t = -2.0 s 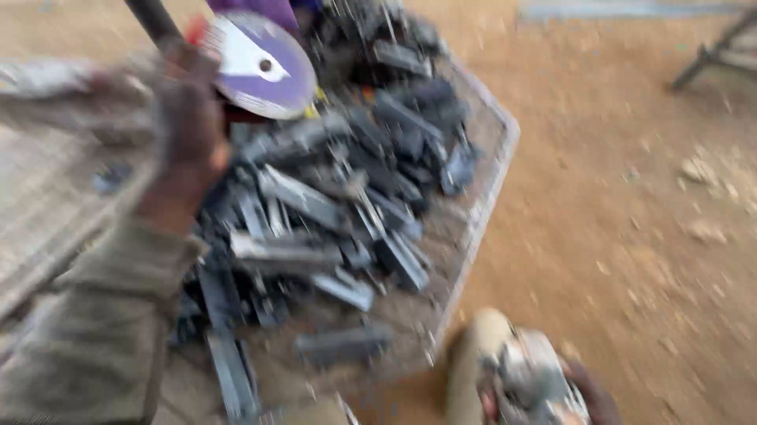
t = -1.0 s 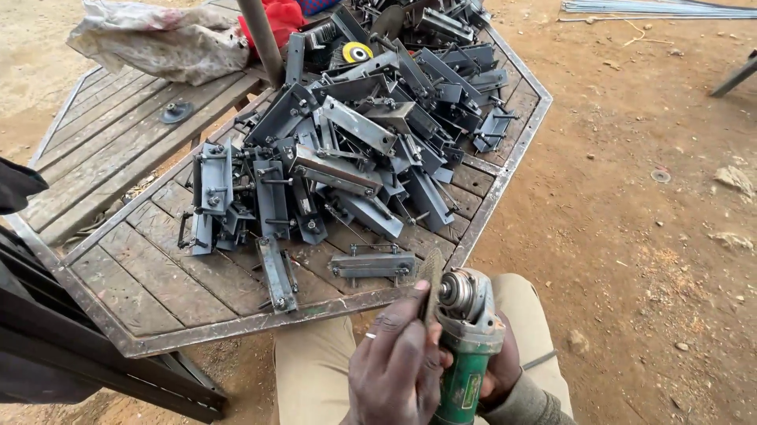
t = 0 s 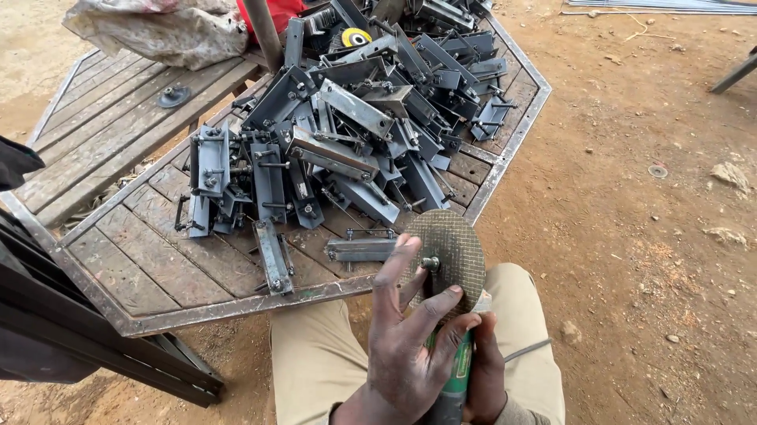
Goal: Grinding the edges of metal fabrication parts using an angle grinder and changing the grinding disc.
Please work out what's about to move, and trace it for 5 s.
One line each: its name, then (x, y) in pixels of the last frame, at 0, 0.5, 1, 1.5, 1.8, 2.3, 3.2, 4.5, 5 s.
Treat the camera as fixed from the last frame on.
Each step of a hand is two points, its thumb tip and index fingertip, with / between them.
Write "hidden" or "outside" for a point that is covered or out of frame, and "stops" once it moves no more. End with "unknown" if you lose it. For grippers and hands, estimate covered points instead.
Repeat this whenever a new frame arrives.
purple and white grinding disc: (438, 262) (445, 254) (438, 252) (444, 249) (448, 248) (442, 243) (407, 241) (377, 242) (375, 240)
green angle grinder: (459, 360) (457, 351) (448, 342) (458, 344) (464, 345) (463, 338) (436, 322) (418, 314) (424, 317)
left hand: (469, 314)/(461, 295) (474, 312)/(464, 286) (433, 256)/(431, 240) (474, 294)/(414, 220) (480, 289)/(421, 218) (473, 287)/(414, 214) (407, 240)/(400, 233) (370, 248)/(366, 233) (418, 305)/(373, 196)
right hand: (489, 315)/(448, 293) (494, 292)/(433, 271) (488, 291)/(430, 359) (496, 287)/(449, 358) (503, 290)/(453, 355) (498, 286)/(458, 351) (461, 268)/(410, 330) (431, 265)/(382, 309) (431, 264)/(416, 319)

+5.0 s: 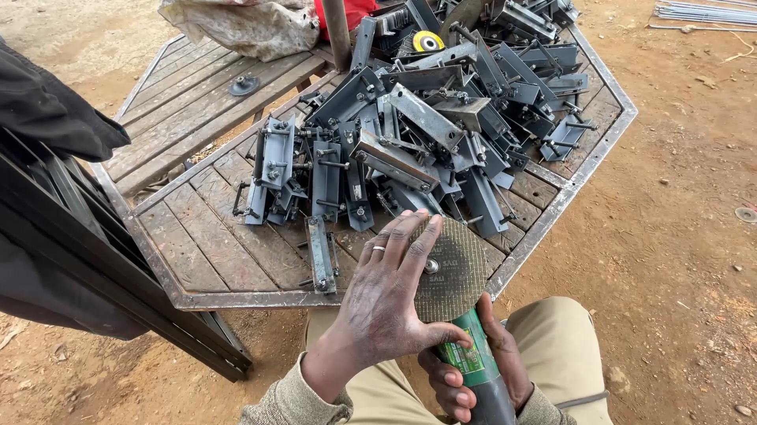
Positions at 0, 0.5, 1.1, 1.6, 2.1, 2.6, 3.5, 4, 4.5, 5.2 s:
purple and white grinding disc: (434, 267) (433, 272) (431, 272) (444, 271) (440, 274) (441, 270) (411, 264) (401, 275) (399, 274) (403, 283)
green angle grinder: (471, 352) (467, 355) (468, 355) (472, 357) (472, 361) (474, 358) (451, 339) (451, 327) (449, 325) (460, 330)
left hand: (473, 345)/(438, 219) (461, 318)/(423, 228) (469, 306)/(415, 235) (472, 318)/(440, 241) (478, 309)/(419, 246) (492, 331)/(444, 234) (414, 274)/(404, 232) (371, 263)/(417, 247) (352, 260)/(398, 244) (383, 276)/(397, 264)
right hand: (484, 295)/(463, 353) (484, 299)/(449, 348) (484, 296)/(458, 380) (490, 301)/(460, 368) (485, 300)/(458, 375) (489, 303)/(454, 386) (439, 334)/(432, 327) (423, 345)/(447, 295) (423, 347)/(458, 302) (438, 354)/(468, 311)

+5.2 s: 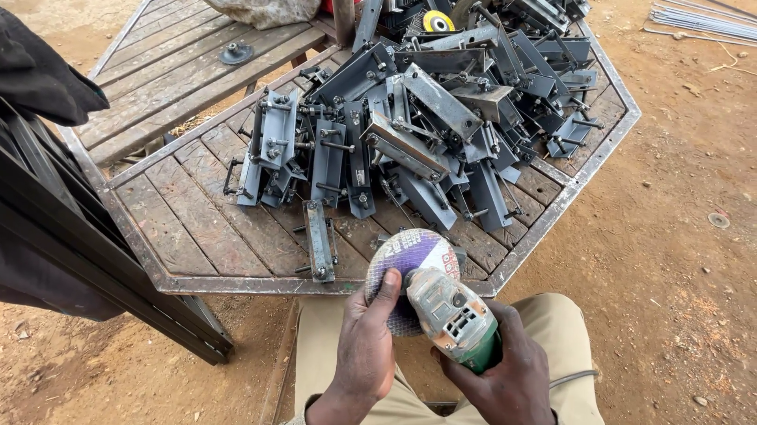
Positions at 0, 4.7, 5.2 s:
purple and white grinding disc: (412, 281) (249, 234) (249, 234)
green angle grinder: (465, 331) (612, 86) (612, 86)
bunch of grey metal brackets: (276, 131) (269, 99) (275, 33)
left hand: (392, 273)/(405, 260) (309, 130)/(263, 130) (319, 46)/(294, 65)
right hand: (442, 354)/(474, 311) (513, 63)/(537, 39) outside/(302, 71)

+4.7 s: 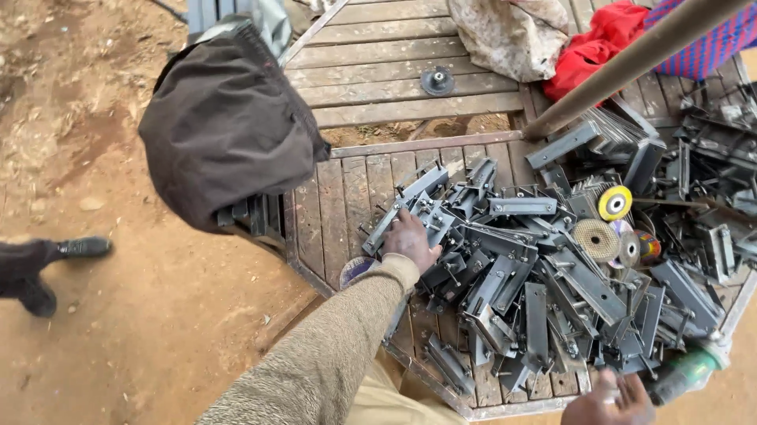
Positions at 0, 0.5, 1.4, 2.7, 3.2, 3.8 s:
bunch of grey metal brackets: (428, 220) (452, 285) (463, 372) (379, 290) (328, 207) (326, 194)
left hand: (438, 254)/(410, 225) (473, 306)/(453, 285) (409, 240)/(404, 228) (388, 318)/(384, 292) (349, 213)/(310, 211) (380, 236)/(370, 222)
right hand: (592, 362)/(620, 365) (468, 276)/(457, 270) (481, 343)/(461, 332) (381, 279)/(411, 289) (376, 313)/(395, 304) (398, 309)/(406, 302)

